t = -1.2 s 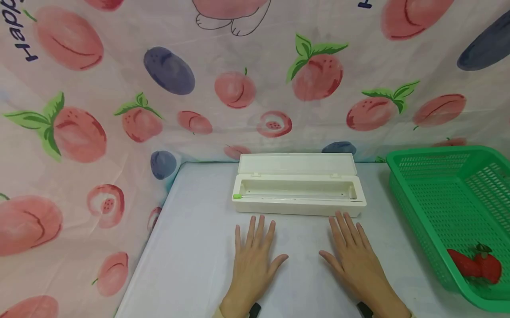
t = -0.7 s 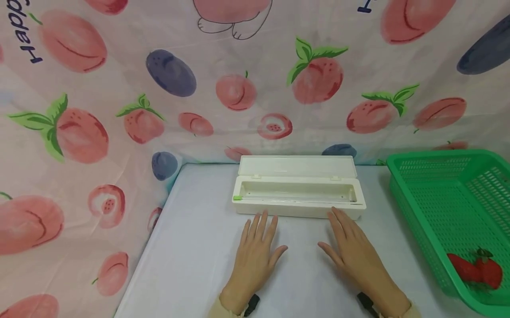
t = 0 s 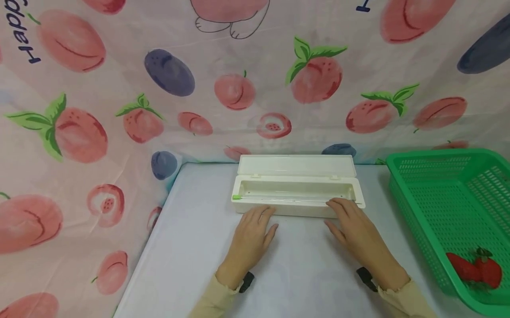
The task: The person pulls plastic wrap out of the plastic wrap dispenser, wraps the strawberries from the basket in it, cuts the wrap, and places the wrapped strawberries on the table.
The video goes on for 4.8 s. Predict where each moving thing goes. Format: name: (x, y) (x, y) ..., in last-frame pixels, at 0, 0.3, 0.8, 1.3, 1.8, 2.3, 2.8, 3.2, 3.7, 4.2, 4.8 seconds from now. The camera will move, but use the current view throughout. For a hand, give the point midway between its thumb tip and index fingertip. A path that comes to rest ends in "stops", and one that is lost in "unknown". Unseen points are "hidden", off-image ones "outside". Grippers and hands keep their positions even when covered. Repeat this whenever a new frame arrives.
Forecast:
left hand: (277, 216) (274, 209) (269, 197) (267, 193) (269, 195) (270, 195) (269, 192) (271, 199) (267, 197) (265, 194) (260, 192)
right hand: (326, 211) (328, 205) (324, 197) (322, 194) (322, 194) (323, 197) (324, 195) (324, 193) (326, 193) (328, 193) (331, 193)

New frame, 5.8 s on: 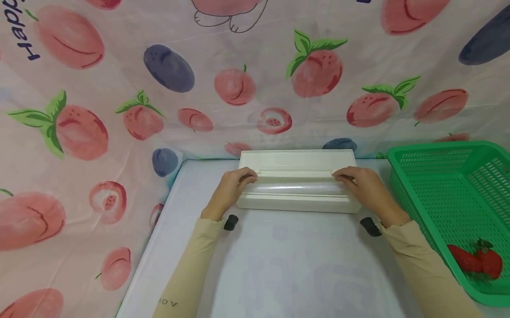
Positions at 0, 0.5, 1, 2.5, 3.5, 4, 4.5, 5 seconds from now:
clear plastic wrap: (296, 185) (296, 183) (296, 180) (296, 179) (297, 177) stops
left hand: (258, 179) (257, 175) (255, 172) (253, 171) (253, 168) (251, 166) (250, 165) (249, 161)
right hand: (337, 178) (338, 177) (339, 174) (342, 173) (345, 168) (346, 167) (349, 165) (352, 162)

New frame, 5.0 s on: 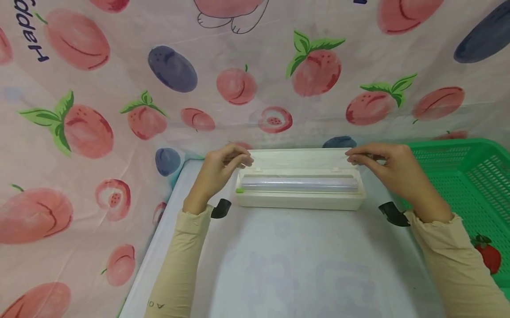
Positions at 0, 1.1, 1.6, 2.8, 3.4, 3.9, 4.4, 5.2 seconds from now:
clear plastic wrap: (299, 171) (300, 167) (300, 166) (299, 175) (298, 182) (299, 190) (299, 201) (301, 220)
left hand: (251, 158) (247, 150) (244, 148) (240, 166) (241, 176) (240, 188) (242, 205) (251, 235)
right hand: (351, 158) (356, 150) (359, 148) (362, 167) (363, 177) (364, 193) (362, 210) (350, 245)

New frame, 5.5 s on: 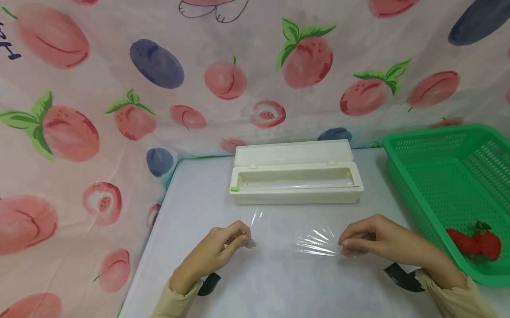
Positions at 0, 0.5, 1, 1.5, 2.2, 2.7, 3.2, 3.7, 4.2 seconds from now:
clear plastic wrap: (296, 223) (297, 226) (298, 228) (298, 232) (298, 235) stops
left hand: (250, 239) (257, 248) (260, 257) (256, 271) (259, 257) stops
right hand: (345, 247) (339, 252) (338, 259) (345, 268) (332, 256) (333, 262) (338, 256) (368, 230) (403, 221)

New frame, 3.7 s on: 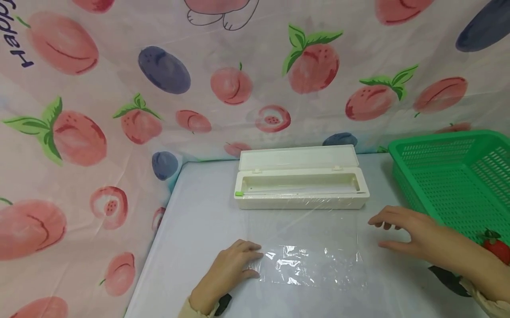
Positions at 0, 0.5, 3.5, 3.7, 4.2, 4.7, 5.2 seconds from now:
red strawberry: (472, 251) (472, 251) hidden hidden hidden (463, 212) (450, 203)
right hand: (374, 237) (410, 228) unknown

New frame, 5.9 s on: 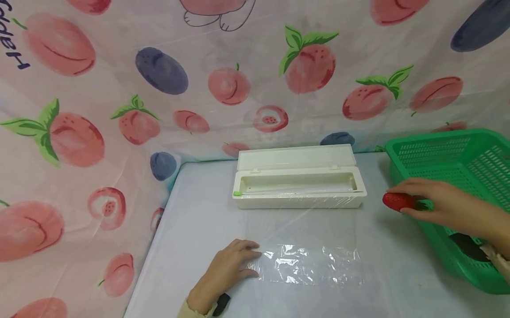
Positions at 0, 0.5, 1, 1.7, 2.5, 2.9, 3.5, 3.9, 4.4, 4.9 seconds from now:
red strawberry: (399, 201) (362, 207) (332, 220) (301, 245) (296, 257) stops
left hand: (262, 264) (262, 264) (262, 264) (262, 264) (262, 264) (262, 263) (262, 263) (261, 264) (257, 270) (253, 271)
right hand: (395, 205) (358, 210) (327, 224) (299, 248) (293, 259) (295, 256) (318, 254) (335, 264) (344, 277) (345, 272)

